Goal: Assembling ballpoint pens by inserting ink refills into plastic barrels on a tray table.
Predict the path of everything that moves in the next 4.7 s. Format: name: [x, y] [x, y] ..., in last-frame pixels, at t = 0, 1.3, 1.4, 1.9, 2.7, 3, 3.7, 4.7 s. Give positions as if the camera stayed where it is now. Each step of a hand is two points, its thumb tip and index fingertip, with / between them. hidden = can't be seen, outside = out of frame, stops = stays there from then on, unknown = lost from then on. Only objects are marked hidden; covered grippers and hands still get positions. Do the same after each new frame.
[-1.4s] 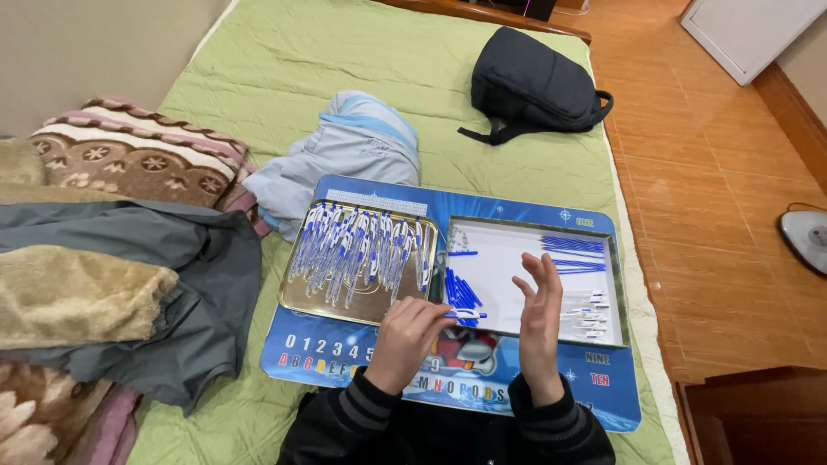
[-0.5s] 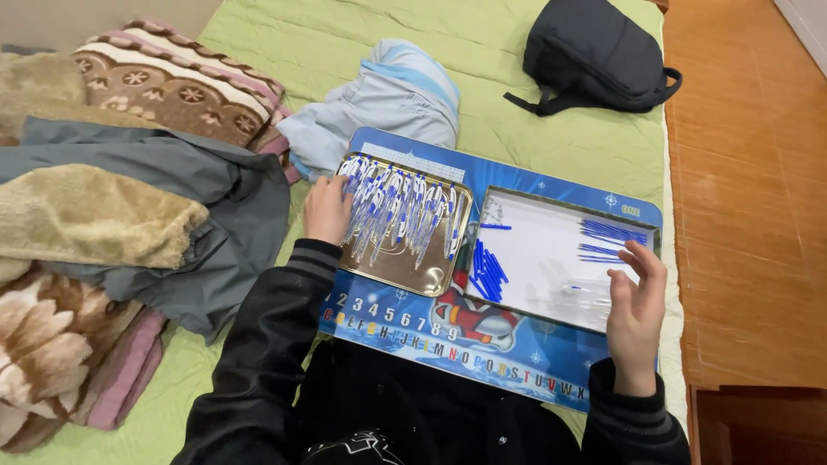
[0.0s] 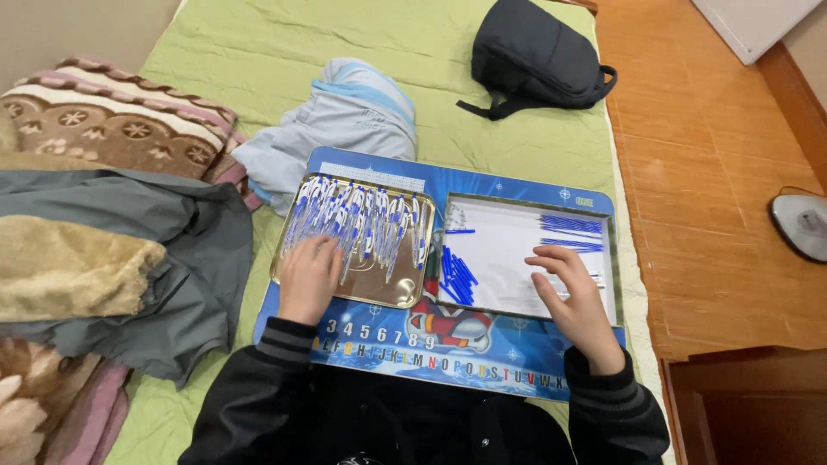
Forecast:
clear pen barrel with white clip: hidden hidden hidden hidden hidden [546, 253] [390, 261] [410, 265]
left hand: [341, 251]/[338, 243] [406, 291]/[399, 257] [417, 299]/[414, 264] [423, 293]/[414, 258] [434, 292]/[424, 255] [428, 286]/[411, 250] [390, 275]/[387, 249] [403, 290]/[401, 262]
right hand: [535, 275]/[526, 259] [558, 277]/[553, 261] [563, 275]/[557, 259] [555, 270]/[550, 254] [559, 285]/[563, 280] [552, 263]/[549, 252] [464, 235]/[457, 221] [473, 208]/[471, 218]

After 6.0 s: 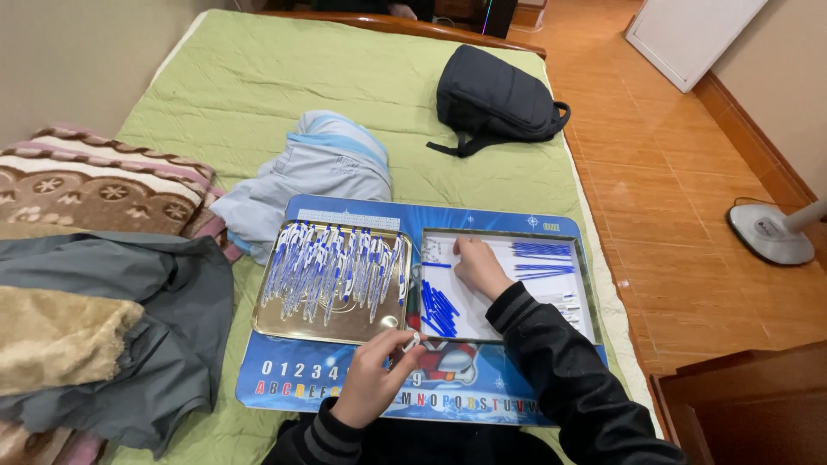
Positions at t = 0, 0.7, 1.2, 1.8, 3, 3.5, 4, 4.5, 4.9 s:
clear pen barrel with white clip: [407, 345] [437, 328] [434, 333] [426, 339] [435, 338] [428, 328] [415, 328] [413, 324] [424, 328]
thin blue ink refill: hidden hidden hidden hidden [473, 328] [455, 318] hidden hidden hidden
blue pen plunger: hidden hidden hidden hidden hidden hidden hidden [457, 284] [450, 319]
left hand: [421, 352]/[424, 340] [454, 331]/[457, 315] [450, 335]/[450, 324] [444, 339]/[448, 328] [448, 339]/[451, 329] [444, 333]/[446, 317] [429, 329]/[434, 316] [426, 326]/[432, 310] [439, 330]/[445, 319]
right hand: [467, 265]/[457, 255] [462, 324]/[453, 322] [453, 326]/[447, 322] [531, 252]/[535, 252] [472, 336]/[459, 326] [461, 329]/[446, 305] [440, 293]/[437, 293] [456, 290]/[450, 285] [463, 308]/[457, 301]

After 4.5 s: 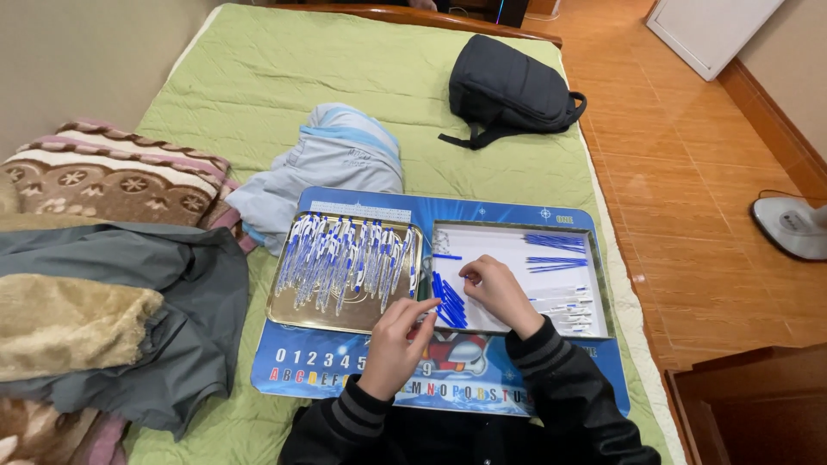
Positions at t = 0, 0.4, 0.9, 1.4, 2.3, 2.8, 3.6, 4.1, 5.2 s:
clear pen barrel with white clip: [421, 315] [432, 319] [434, 321] [436, 324] [429, 323] [414, 329] [352, 271] [320, 228] hidden
blue pen plunger: [467, 276] [458, 310] [460, 310] [460, 312] [456, 315] hidden hidden hidden hidden
left hand: [433, 317]/[440, 301] [447, 321]/[453, 310] [449, 321]/[455, 313] [453, 324]/[454, 314] [449, 324]/[450, 307] [449, 328]/[447, 305] [352, 279]/[351, 258] [335, 231]/[320, 225] [386, 316]/[386, 318]
right hand: [465, 282]/[459, 277] [471, 300]/[465, 293] [475, 301]/[472, 295] [473, 299]/[472, 299] [465, 304]/[470, 313] [453, 317]/[454, 320] [506, 310]/[493, 293] [515, 308]/[503, 296] [542, 241]/[539, 239]

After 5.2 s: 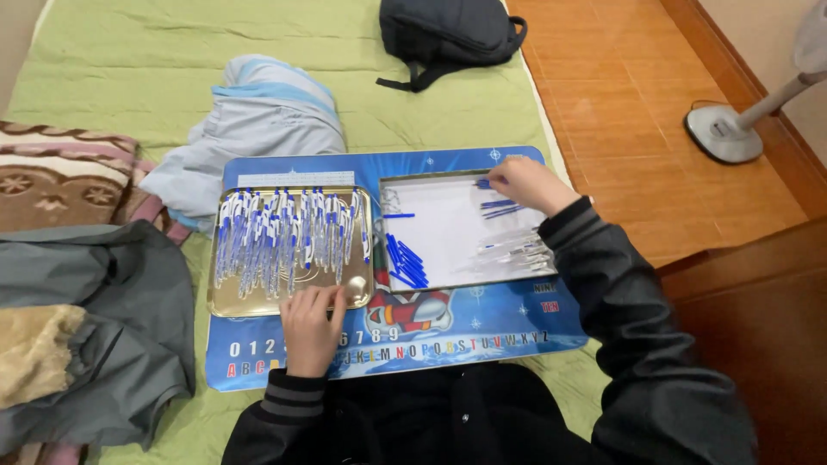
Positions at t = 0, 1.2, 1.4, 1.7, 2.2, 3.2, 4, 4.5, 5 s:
clear pen barrel with white clip: hidden hidden hidden hidden hidden [305, 287] [307, 297] [302, 305] [382, 291]
left hand: [341, 293]/[341, 294] [350, 308]/[345, 297] [332, 308]/[330, 298] [332, 306]/[328, 294] [321, 297]/[316, 284] [315, 302]/[304, 289] [308, 306]/[299, 297] [308, 306]/[303, 286] [393, 295]/[392, 280]
right hand: [493, 185]/[490, 183] [480, 236]/[484, 234] [507, 235]/[503, 233] [512, 233]/[510, 236] [513, 235]/[512, 235] [378, 201]/[388, 208] [408, 200]/[399, 193] [411, 192]/[411, 196] [402, 288]/[397, 275]

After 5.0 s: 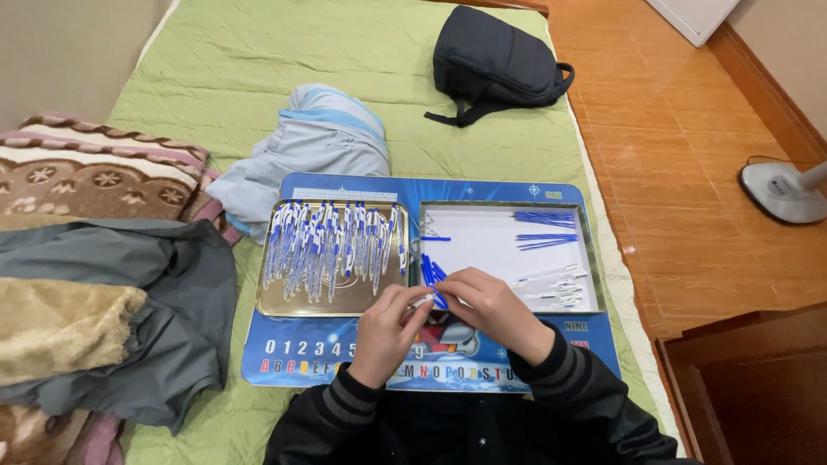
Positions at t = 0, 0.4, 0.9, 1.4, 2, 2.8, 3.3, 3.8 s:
clear pen barrel with white clip: [420, 301] [419, 304] [416, 305] [418, 306] [401, 306] [422, 298] [421, 297] [367, 267]
thin blue ink refill: hidden hidden hidden hidden [525, 217] [459, 288] [445, 290] hidden
left hand: [430, 305]/[430, 292] [432, 307]/[435, 295] [428, 308]/[433, 298] [428, 310]/[431, 298] [418, 307]/[419, 298] [440, 296]/[446, 290] [436, 295]/[440, 287] [382, 263]/[385, 252]
right hand: [439, 300]/[436, 287] [443, 306]/[430, 293] [482, 257]/[479, 248] [533, 234]/[537, 236] [532, 218]/[536, 222] [451, 291]/[448, 290] [447, 290]/[445, 288] [468, 210]/[457, 210]

